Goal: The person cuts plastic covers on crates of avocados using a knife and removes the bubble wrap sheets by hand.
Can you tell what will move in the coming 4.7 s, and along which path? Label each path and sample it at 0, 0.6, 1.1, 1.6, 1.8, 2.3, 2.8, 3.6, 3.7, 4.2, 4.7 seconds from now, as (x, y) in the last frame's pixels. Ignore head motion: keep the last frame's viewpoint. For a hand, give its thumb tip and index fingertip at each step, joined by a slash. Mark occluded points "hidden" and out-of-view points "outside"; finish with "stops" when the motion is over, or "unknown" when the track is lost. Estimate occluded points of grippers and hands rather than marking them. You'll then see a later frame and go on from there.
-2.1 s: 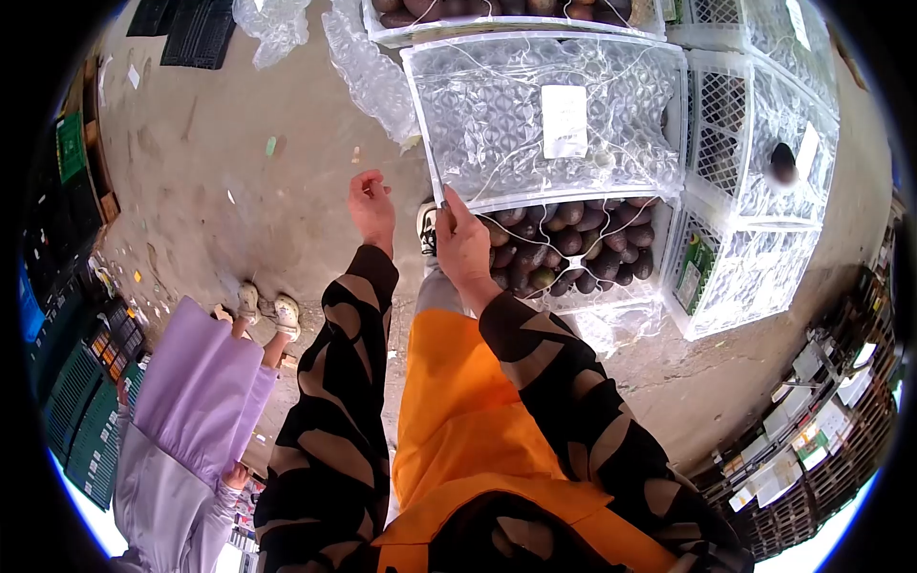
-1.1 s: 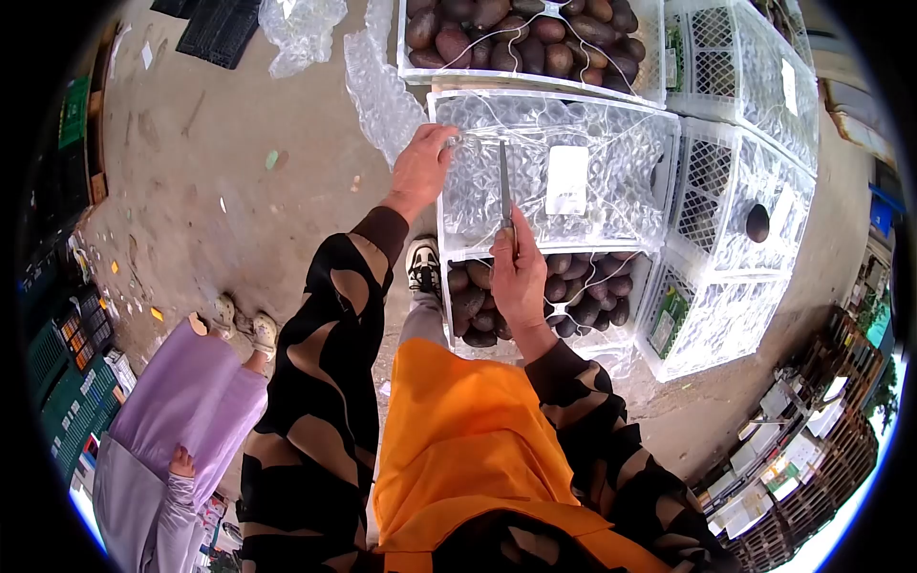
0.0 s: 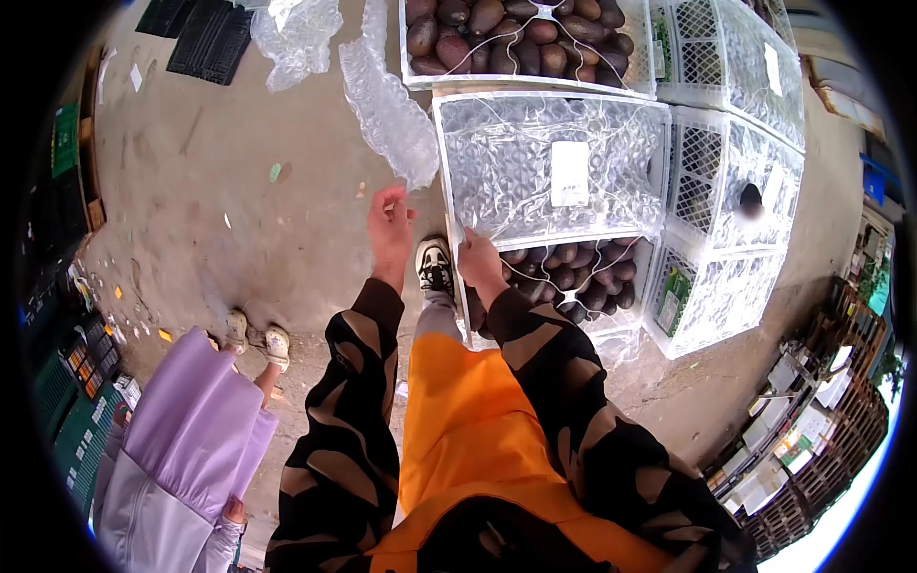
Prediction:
knife with a steel blade: (457, 223) (607, 263) (649, 269) (643, 138) (632, 135) (624, 131) (517, 125) (592, 186) (658, 184) (637, 190) (617, 174)
clear bubble wrap sheet: (553, 169) (571, 168) (582, 169) (577, 171) (569, 168) (577, 174) (577, 166) (620, 176) (625, 181) (605, 176) (607, 178)
white paper label: (570, 173) (570, 173) (570, 173) (570, 175) (574, 198) (568, 162) (592, 171) (607, 180) (620, 187) (600, 192) (593, 185)
left hand: (399, 202)/(402, 194) (546, 138)/(545, 116) (585, 149)/(583, 144) (583, 129)/(579, 124) (604, 174)/(593, 174) (614, 182)/(607, 184) (557, 220)/(566, 191) (524, 113)/(520, 139) (520, 142)/(510, 147) (613, 172)/(595, 181) (595, 167)/(582, 181)
right hand: (462, 244)/(465, 230) (594, 293)/(597, 304) (638, 298)/(639, 308) (595, 162)/(623, 164) (581, 158)/(619, 160) (587, 156)/(610, 157) (530, 154)/(543, 150) (603, 210)/(604, 211) (638, 196)/(625, 195) (637, 210)/(636, 209) (623, 202)/(615, 209)

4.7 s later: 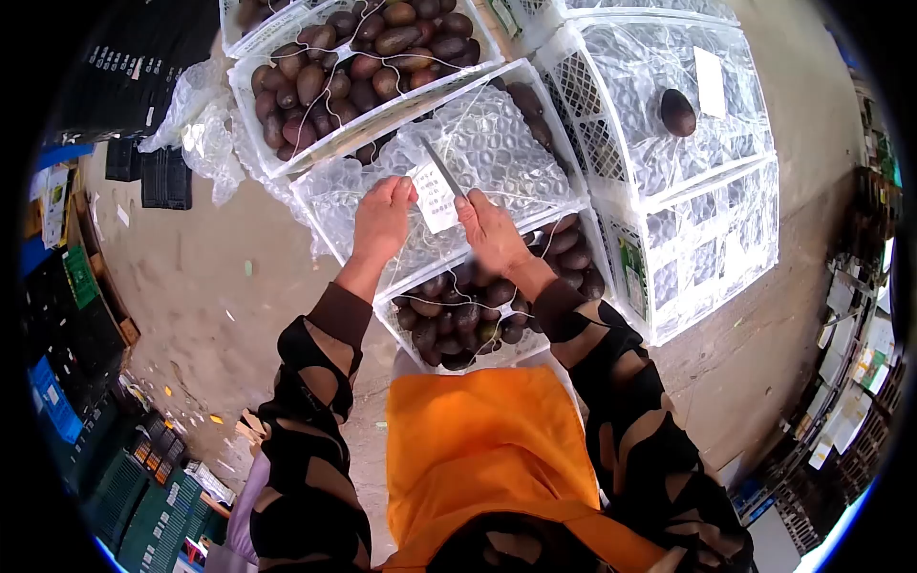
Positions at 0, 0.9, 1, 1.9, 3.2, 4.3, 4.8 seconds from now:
knife with a steel blade: (446, 173) (432, 233) (421, 285) (451, 296) (506, 122) (549, 242) (506, 189)
clear bubble wrap sheet: (440, 183) (450, 196) (449, 195) (411, 196) (422, 194) (435, 210) (421, 224)
white paper label: (436, 196) (446, 206) (445, 205) (416, 198) (428, 204) (422, 192) (416, 199)
left hand: (407, 183)/(409, 201) (367, 316)/(374, 330) (338, 326)/(346, 343) (319, 232)/(292, 197) (436, 164)/(430, 153) (462, 204)/(442, 200) (453, 225)/(440, 211)
right hand: (459, 202)/(470, 210) (449, 263)/(458, 264) (433, 314)/(442, 315) (442, 334)/(452, 339) (492, 167)/(516, 156) (493, 256)/(505, 274) (521, 214)/(539, 209)

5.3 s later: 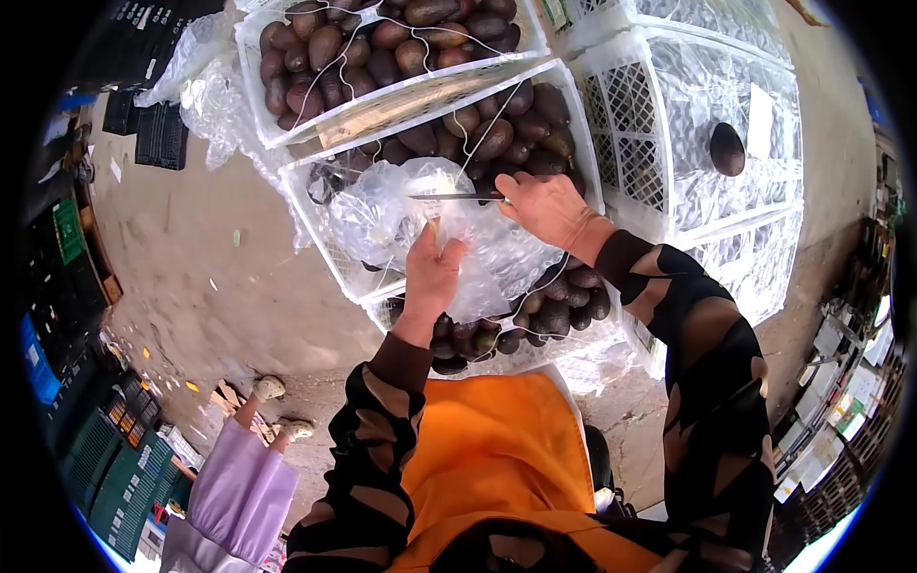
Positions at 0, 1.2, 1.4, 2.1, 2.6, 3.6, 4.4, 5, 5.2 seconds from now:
knife with a steel blade: (458, 198) (543, 203) (566, 149) (545, 164) (531, 173) (506, 174) (554, 257) (419, 265) (566, 280)
clear bubble wrap sheet: (437, 232) (396, 283) (408, 267) (364, 211) (341, 237) (376, 194) (380, 249) (381, 226) (371, 229)
white plastic crate of avocados: (444, 179) (432, 177) (413, 185) (420, 176) (425, 174) (414, 188) (410, 194) stops
white paper label: (434, 191) (382, 206) (392, 199) (376, 206) (366, 211) hidden (392, 193) (412, 213) (405, 215)
left hand: (459, 242)/(458, 222) (401, 347)/(400, 324) (454, 310)/(448, 288) (466, 246)/(483, 201) (436, 271)/(456, 246) (423, 252)/(416, 217) (320, 239)/(362, 233) (470, 337)/(462, 324) (538, 416)/(538, 413)
right hand: (505, 206)/(511, 190) (551, 232)/(569, 228) (533, 188)/(567, 184) (547, 201)/(557, 198) (542, 207)/(554, 197) (486, 228)/(506, 218) (502, 283)/(516, 283) (447, 254)/(478, 233) (583, 283)/(614, 264)

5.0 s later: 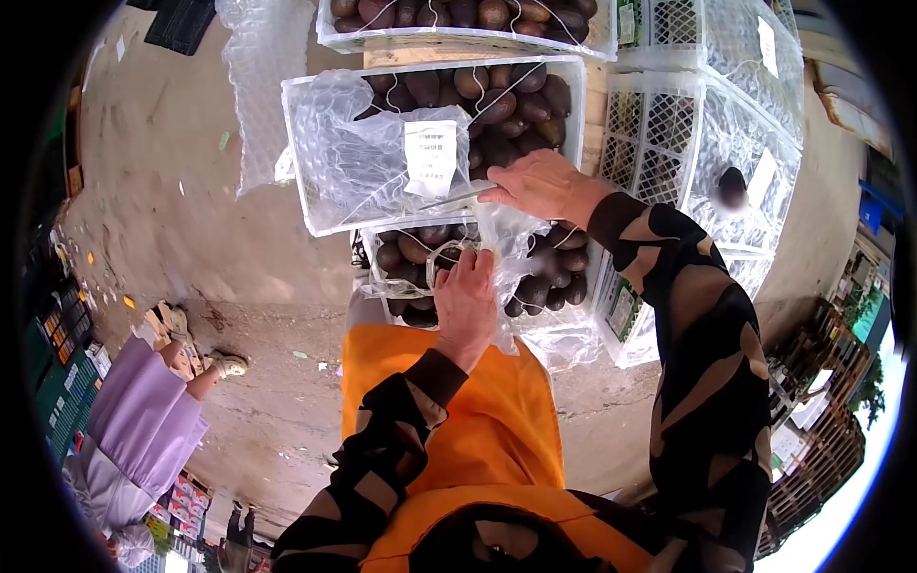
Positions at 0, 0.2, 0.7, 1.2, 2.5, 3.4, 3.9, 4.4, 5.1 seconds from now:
knife with a steel blade: (456, 199) (576, 253) (566, 302) (483, 77) (567, 330) (547, 188) (452, 141) (476, 240) (525, 219)
clear bubble wrap sheet: (394, 160) (392, 158) (393, 153) (410, 172) (373, 185) (361, 182) (377, 175) (394, 182) (414, 230)
white paper label: (430, 156) (432, 154) (428, 145) (429, 148) (507, 329) (539, 301) (501, 229) (496, 325) (507, 315)
left hand: (488, 282)/(489, 265) (536, 373)/(540, 368) (510, 478)/(510, 446) (375, 185)/(356, 149) (226, 203)/(229, 194) (417, 243)/(427, 227) (403, 243)/(416, 232) (407, 255)/(425, 240) (463, 329)/(460, 320)
right hand: (492, 194)/(519, 186) (595, 259)/(620, 251) (580, 313)/(602, 309) (456, 123)/(485, 130) (521, 361)/(536, 366) (519, 224)/(538, 233) (466, 184)/(489, 167) (479, 266)/(494, 262) (509, 251)/(526, 258)

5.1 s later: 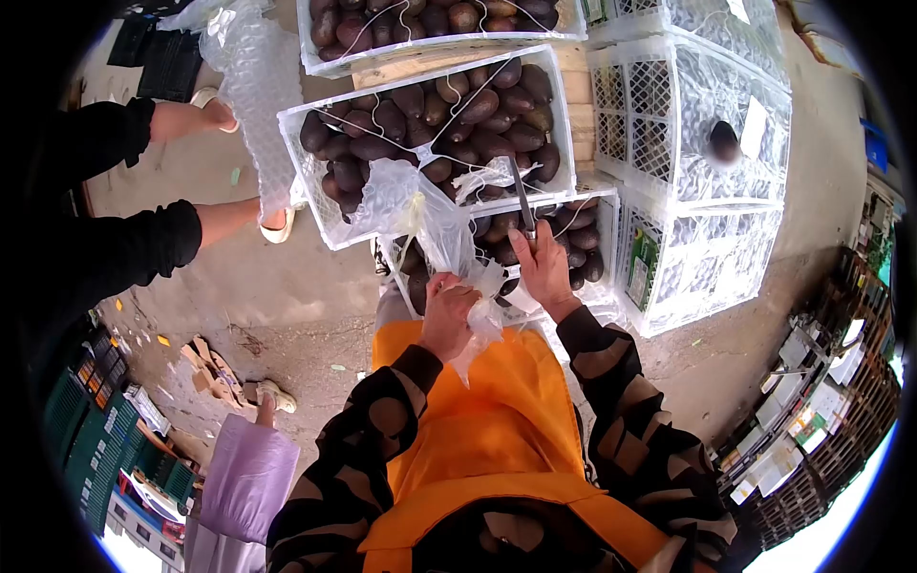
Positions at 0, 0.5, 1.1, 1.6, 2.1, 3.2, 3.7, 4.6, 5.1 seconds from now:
knife with a steel blade: (523, 203) (507, 244) (608, 311) (633, 314) (399, 289) (427, 278) (566, 211) (642, 151) (615, 349)
clear bubble wrap sheet: (423, 229) (453, 278) (523, 327) (564, 311) (435, 416) (221, 431) (252, 24) stops
white plastic crate of avocados: (430, 143) (430, 143) (430, 143) (430, 143) (430, 143) (430, 143) (430, 143) (496, 112) (513, 129)
left hand: (481, 314)/(476, 306) (377, 302)/(351, 275) (502, 248)/(490, 227) (572, 274)/(563, 255) (444, 418)/(441, 369) (222, 419)/(222, 380) (241, 125)/(242, 119) (356, 135)/(345, 122) (694, 161)/(688, 154)
right hand: (512, 235)/(530, 240) (503, 277)/(509, 277) (573, 338)/(583, 332) (599, 322)/(601, 325) (399, 360)/(417, 365) (415, 306)/(414, 360) (545, 230)/(565, 233) (628, 181)/(646, 185) (596, 358)/(577, 380)

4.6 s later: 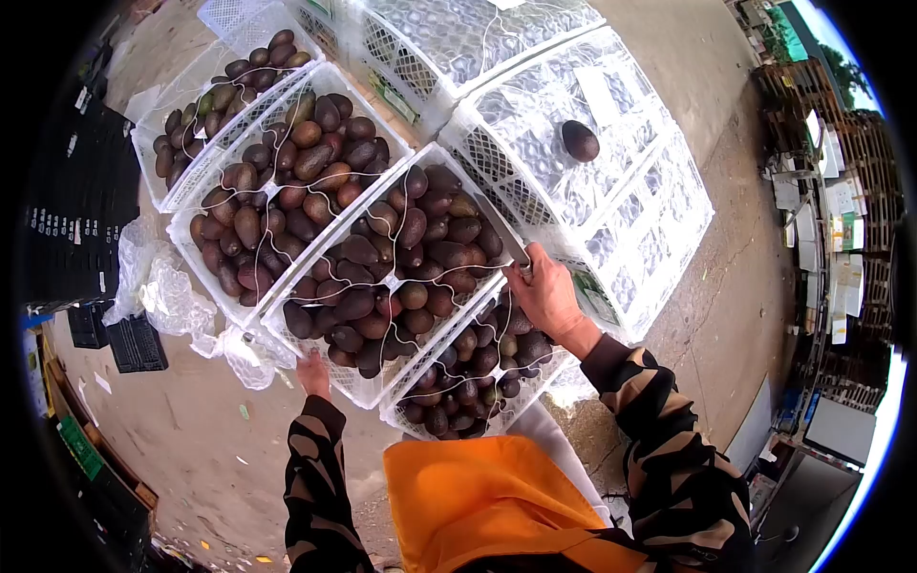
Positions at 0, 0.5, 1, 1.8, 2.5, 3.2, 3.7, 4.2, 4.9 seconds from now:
knife with a steel blade: (506, 236) (608, 383) (681, 423) (611, 486) (655, 465) (746, 273) (723, 156) (740, 164) (730, 219)
white plastic crate of avocados: (390, 275) (414, 278) stops
single dark avocado: (579, 140) (579, 140) (649, 200) (637, 380) (651, 406) hidden hidden hidden hidden
clear bubble wrap sheet: (648, 229) (648, 229) (648, 229) (648, 229) (648, 229) (651, 208) (652, 212) (681, 203) (665, 212)
left hand: (310, 350)/(295, 342) (549, 211)/(542, 206) (638, 199)/(621, 168) (601, 382)/(614, 368) (562, 435)/(559, 433) (695, 165)/(690, 149) (695, 167)/(686, 157) (710, 175)/(708, 154) (712, 198)/(712, 200)
right hand: (511, 271)/(528, 261) (595, 404)/(591, 428) (674, 430)/(662, 441) (606, 491)/(602, 500) (651, 477)/(647, 480) (751, 291)/(744, 293) (734, 170)/(727, 159) (753, 183)/(746, 171) (744, 231)/(736, 222)

